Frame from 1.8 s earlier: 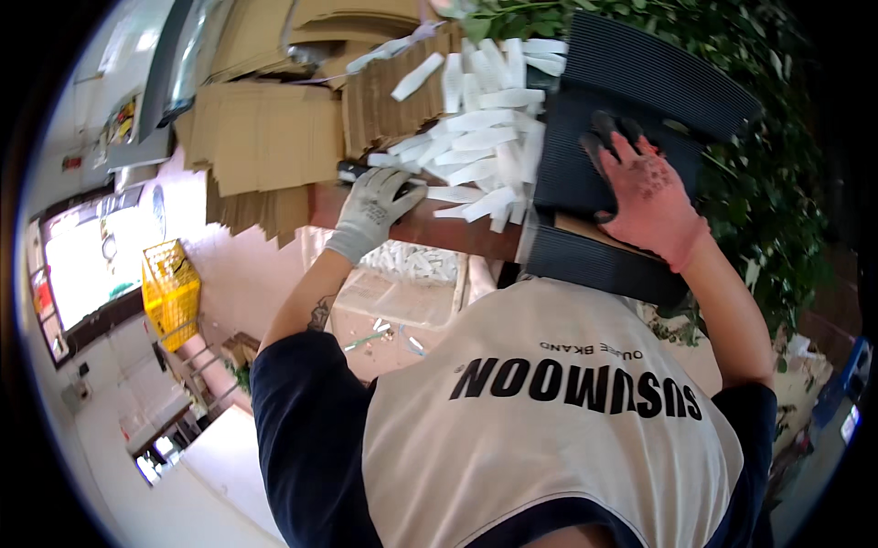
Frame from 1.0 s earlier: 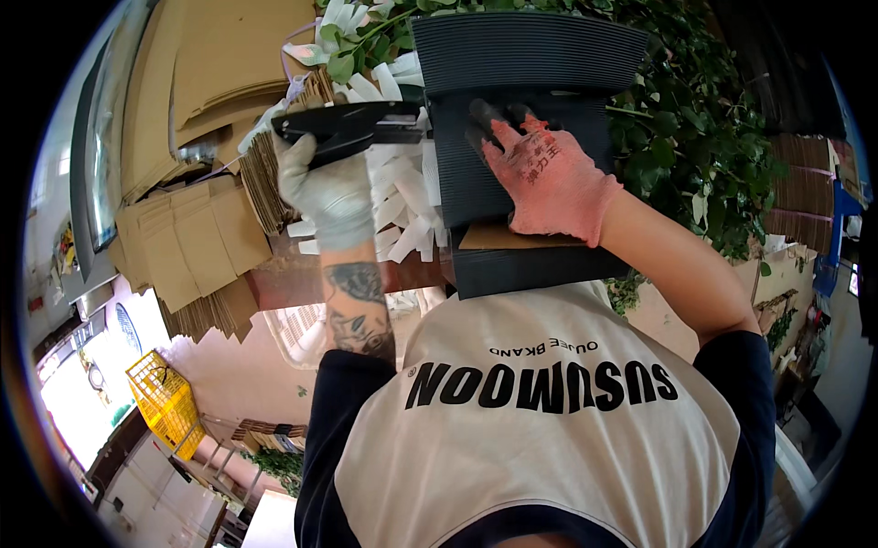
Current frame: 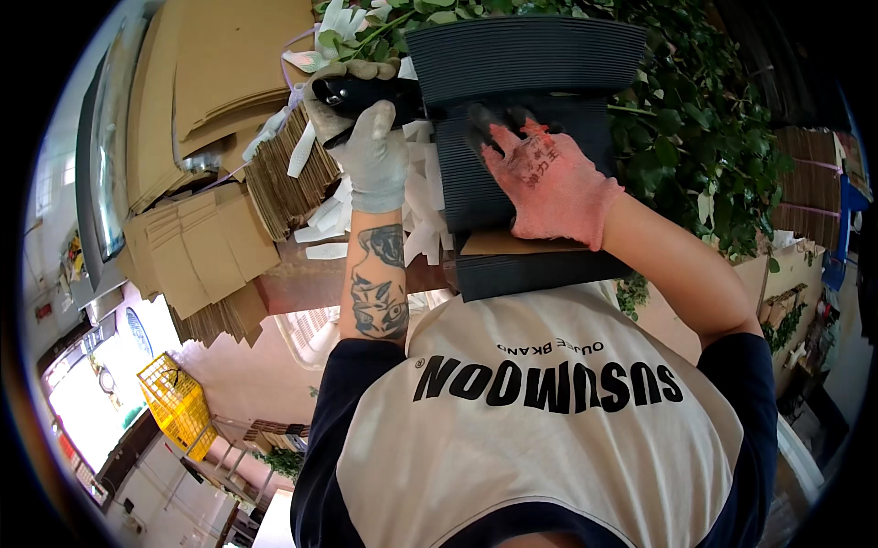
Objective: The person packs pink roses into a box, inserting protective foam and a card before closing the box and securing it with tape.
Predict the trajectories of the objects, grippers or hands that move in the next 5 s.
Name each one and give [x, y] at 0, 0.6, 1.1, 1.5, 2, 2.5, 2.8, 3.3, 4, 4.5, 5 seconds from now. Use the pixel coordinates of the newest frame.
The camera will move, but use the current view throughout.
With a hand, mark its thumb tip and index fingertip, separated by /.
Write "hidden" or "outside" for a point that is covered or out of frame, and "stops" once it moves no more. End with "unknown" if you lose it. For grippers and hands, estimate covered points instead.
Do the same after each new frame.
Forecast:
black stapler: [368, 96] [314, 119] [314, 279] [339, 258] stops
brown cardboard card: [516, 244] [516, 244] [507, 238] [510, 224] [526, 159] [503, 158] [506, 152] [499, 160] stops
left hand: [387, 97]/[331, 67] [307, 123]/[255, 94] [361, 271]/[358, 236] [371, 272]/[355, 228] [407, 234]/[403, 187] [515, 281]/[496, 205] [534, 273]/[519, 206] [531, 250]/[514, 200] [532, 238]/[522, 192] [424, 24]/[422, 23] outside
right hand: [517, 211]/[497, 150] [518, 208]/[497, 145] [549, 246]/[540, 227] [554, 225]/[543, 209] [567, 149]/[569, 136] [538, 177]/[548, 163] [544, 178]/[553, 167] outside unknown

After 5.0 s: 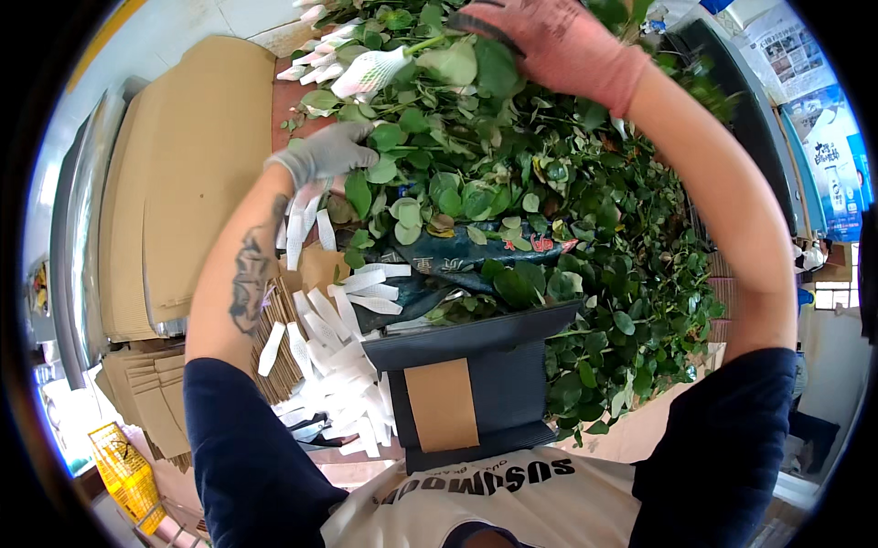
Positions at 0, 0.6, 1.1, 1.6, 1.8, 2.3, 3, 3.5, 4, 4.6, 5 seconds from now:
bunch of pink roses: [480, 58] [453, 74] [451, 142] [645, 68] [689, 74] [453, 104] [765, 104] [681, 70] [490, 57] hidden [864, 292]
left hand: [372, 164]/[382, 144] [386, 151]/[390, 138] [374, 99]/[389, 110] [387, 256]/[373, 234] [362, 205]/[364, 194] [339, 114]/[367, 107] [377, 174]/[379, 158] [329, 170]/[334, 167] outside [320, 515]/[383, 344] [417, 484]/[422, 468]
right hand: [515, 37]/[482, 12] [476, 77]/[453, 49] [454, 123]/[429, 97] [641, 7]/outside [707, 12]/outside [486, 104]/[442, 44] unknown

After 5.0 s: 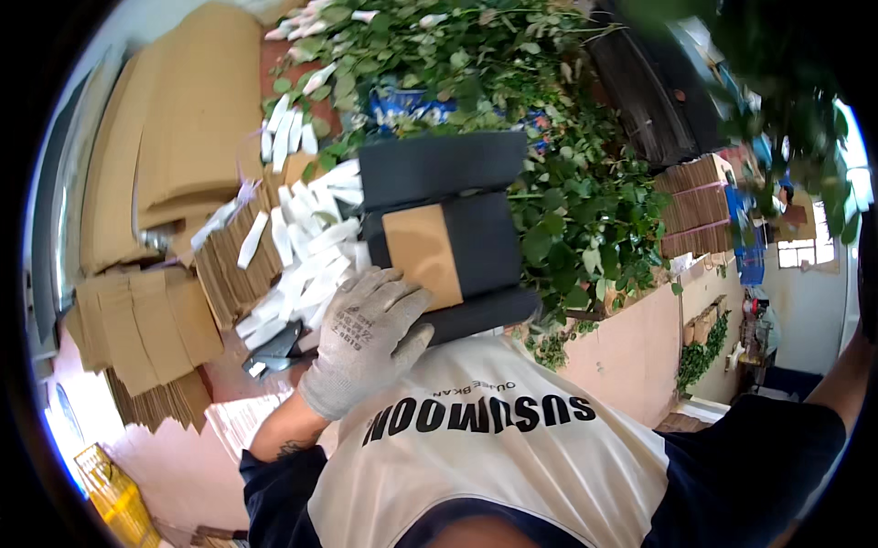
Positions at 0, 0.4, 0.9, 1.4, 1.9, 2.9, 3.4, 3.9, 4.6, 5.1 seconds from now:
bunch of pink roses: [755, 82] [548, 252] [512, 237] [492, 251] [493, 227] [486, 232] stops
white foam net sleeve: hidden hidden hidden hidden [422, 293] [415, 308] [348, 302] hidden hidden hidden
white foam net sleeve: hidden [477, 302] [454, 245] [416, 227] stops
left hand: [412, 333]/[415, 304] [348, 328]/[341, 291] [387, 254]/[388, 238] [424, 285]/[412, 253] [402, 280]/[403, 261] [385, 315]/[383, 304] [353, 303]/[345, 294] [376, 301]/[368, 305] [445, 342]/[436, 324] [407, 300]/[403, 280]
right hand: [744, 154]/[735, 102] [571, 250]/[525, 230] [541, 219]/[523, 190] [537, 219]/[517, 185] [494, 305]/[466, 289] [472, 309]/[450, 283] [476, 305]/[452, 283] [474, 300]/[449, 279] [468, 281]/[447, 257] [468, 298]/[449, 270]

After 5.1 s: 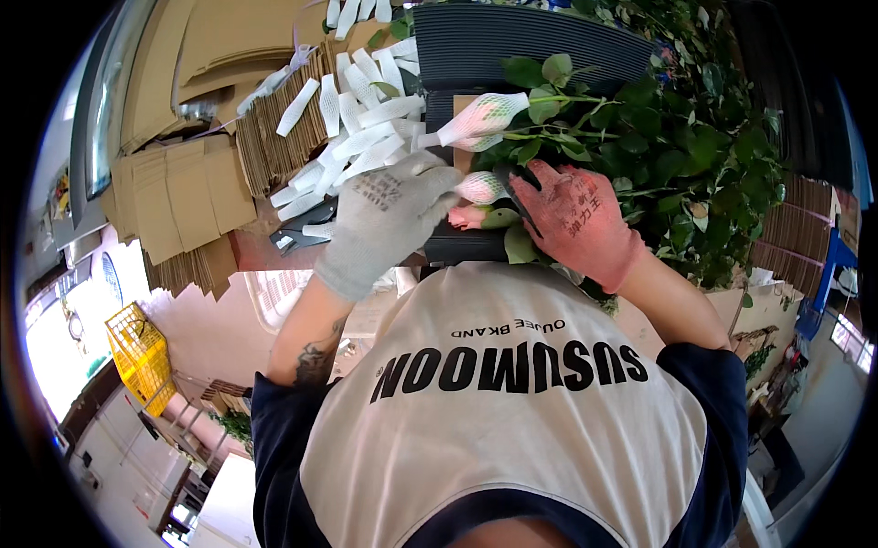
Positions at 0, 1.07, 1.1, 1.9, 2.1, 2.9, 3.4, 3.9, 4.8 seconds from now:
bunch of pink roses: [569, 148] [568, 149] [568, 149] [580, 142] [582, 143] [591, 149] [576, 146] [570, 180] [548, 189]
white foam net sleeve: [477, 140] [477, 140] [477, 140] [460, 140] [480, 157] [472, 159] hidden hidden hidden
white foam net sleeve: [483, 116] [483, 116] [483, 116] [483, 116] [483, 116] [483, 116] [483, 116] [464, 126] [469, 125]
left hand: [452, 201]/[454, 177] [386, 204]/[387, 176] [398, 222]/[402, 192] [504, 255]/[499, 196] [502, 255]/[497, 196] [450, 169]/[450, 142] [336, 158]/[337, 136] [509, 246]/[501, 178] [445, 132]/[449, 117]
right hand: [531, 220]/[516, 180] [522, 213]/[511, 176] [522, 214]/[509, 177] [534, 160]/[517, 123] [543, 177]/[528, 140] [543, 188]/[527, 153] [541, 187]/[524, 158] [538, 137]/[512, 108] [535, 150]/[519, 126]

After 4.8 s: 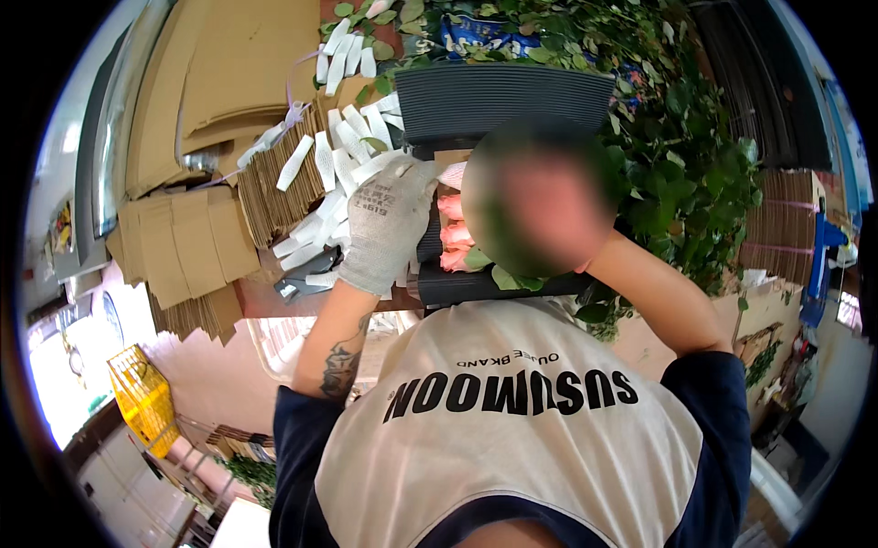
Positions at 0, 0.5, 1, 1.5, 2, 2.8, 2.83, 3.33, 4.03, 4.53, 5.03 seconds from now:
bunch of pink roses: [528, 226] [583, 208] stops
left hand: [430, 183]/[432, 168] [332, 178]/[332, 164] [478, 246]/[472, 178] [476, 243]/[472, 180] [472, 242]/[474, 177] [494, 254]/[485, 193] [494, 255]/[484, 193] [495, 264]/[488, 198] [496, 263]/[489, 202] [493, 262]/[484, 194] [493, 227]/[483, 132]
right hand: [513, 192]/[496, 171] [509, 190]/[489, 167] [609, 173]/[582, 143] [649, 137]/[636, 124] [675, 126]/[663, 114] [704, 89]/[692, 37] [661, 46]/[640, 0] outside outside unknown

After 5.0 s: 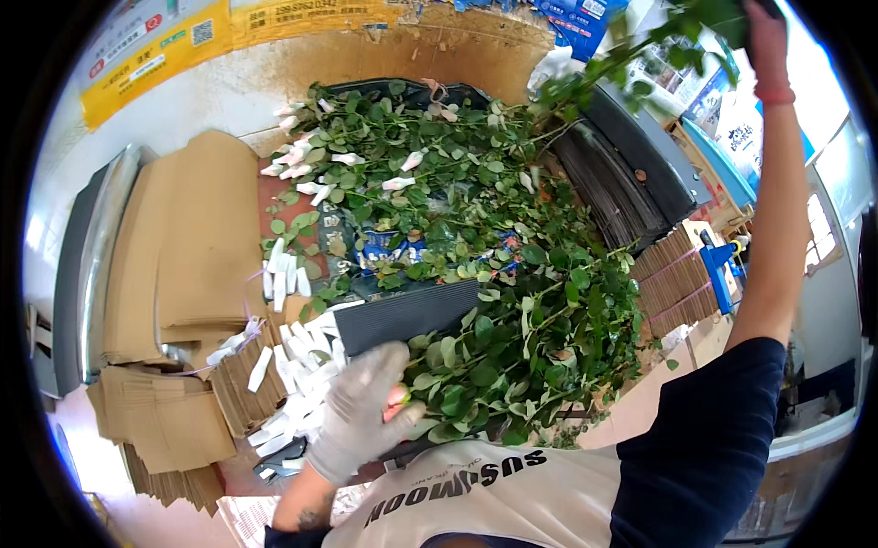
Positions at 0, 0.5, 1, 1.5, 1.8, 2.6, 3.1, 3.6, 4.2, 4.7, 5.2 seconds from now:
single pink rose: [393, 140] [380, 283] [346, 358] [421, 293] [441, 330] [756, 119] [430, 354] [424, 340] [443, 338] [464, 330] [480, 337]
white foam net sleeve: [306, 122] [299, 278] [286, 392] [258, 417] hidden hidden hidden hidden hidden hidden hidden
left hand: [414, 406]/[393, 348] [276, 319]/[237, 269] [248, 371]/[237, 361] [276, 422]/[249, 395] [420, 396]/[361, 310] [375, 420]/[363, 382] [442, 412]/[412, 369] [438, 416]/[412, 377] [424, 412]/[402, 363] [413, 413]/[403, 368] [412, 413]/[400, 367]

